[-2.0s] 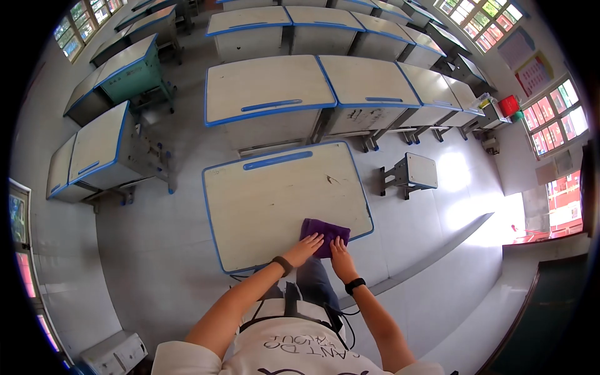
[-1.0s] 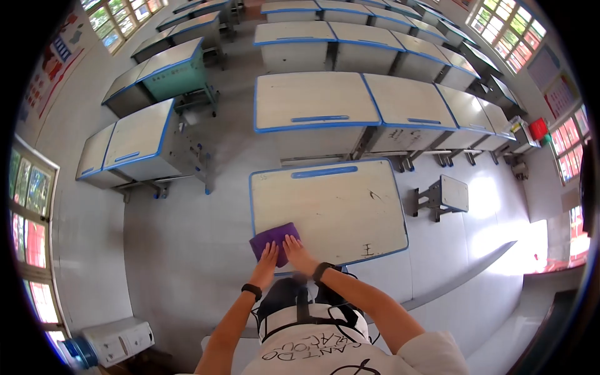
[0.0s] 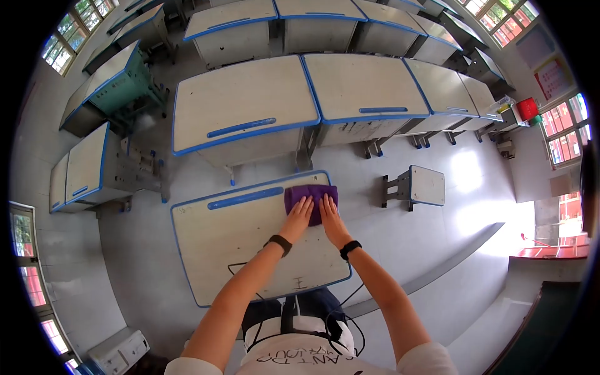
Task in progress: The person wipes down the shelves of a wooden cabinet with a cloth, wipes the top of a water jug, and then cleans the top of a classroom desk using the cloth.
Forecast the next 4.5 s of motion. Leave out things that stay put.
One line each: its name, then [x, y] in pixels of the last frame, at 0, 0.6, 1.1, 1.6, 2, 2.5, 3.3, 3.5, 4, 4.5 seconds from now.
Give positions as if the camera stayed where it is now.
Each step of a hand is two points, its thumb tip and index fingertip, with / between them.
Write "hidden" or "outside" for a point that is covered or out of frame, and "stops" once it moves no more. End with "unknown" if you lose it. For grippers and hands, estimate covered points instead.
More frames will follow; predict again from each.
purple cloth: [311, 202] [310, 195] [333, 259] [312, 288] [258, 296] [207, 301] [304, 260] [316, 239] [307, 185] [315, 204]
left hand: [304, 217]/[312, 202] [305, 214]/[312, 196] [328, 273]/[334, 259] [302, 300]/[311, 288] [244, 309]/[256, 299] [200, 319]/[207, 306] [294, 275]/[306, 261] [307, 255]/[316, 240] [300, 201]/[306, 184] [308, 222]/[316, 206]
right hand: [327, 217]/[322, 200] [328, 208]/[322, 193] [350, 274]/[346, 259] [324, 303]/[322, 289] [272, 308]/[267, 295] [222, 312]/[214, 300] [323, 278]/[315, 262] [332, 254]/[326, 238] [325, 197]/[316, 180] [335, 219]/[326, 204]

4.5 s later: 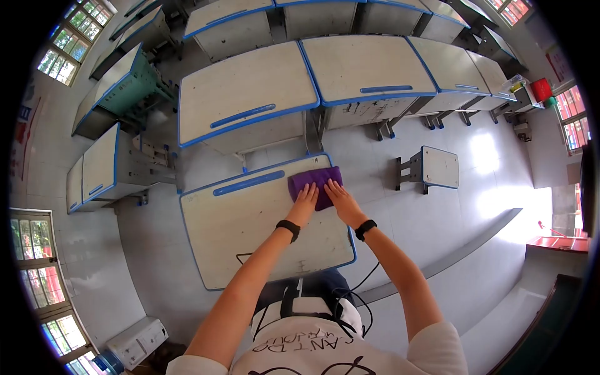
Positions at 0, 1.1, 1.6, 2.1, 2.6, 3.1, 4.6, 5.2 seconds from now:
purple cloth: [316, 187] [258, 274] [217, 283] [211, 270] [194, 218] [190, 203] [297, 273] [229, 250]
left hand: [309, 205]/[317, 188] [248, 287]/[257, 277] [215, 300]/[217, 287] [212, 288]/[209, 274] [188, 235]/[191, 219] [185, 220]/[188, 204] [289, 283]/[299, 271] [222, 266]/[228, 253]
right hand: [337, 201]/[327, 186] [271, 289]/[266, 276] [234, 294]/[224, 282] [225, 278]/[216, 267] [205, 228]/[200, 214] [201, 215]/[197, 201] [308, 291]/[306, 277] [245, 264]/[236, 249]

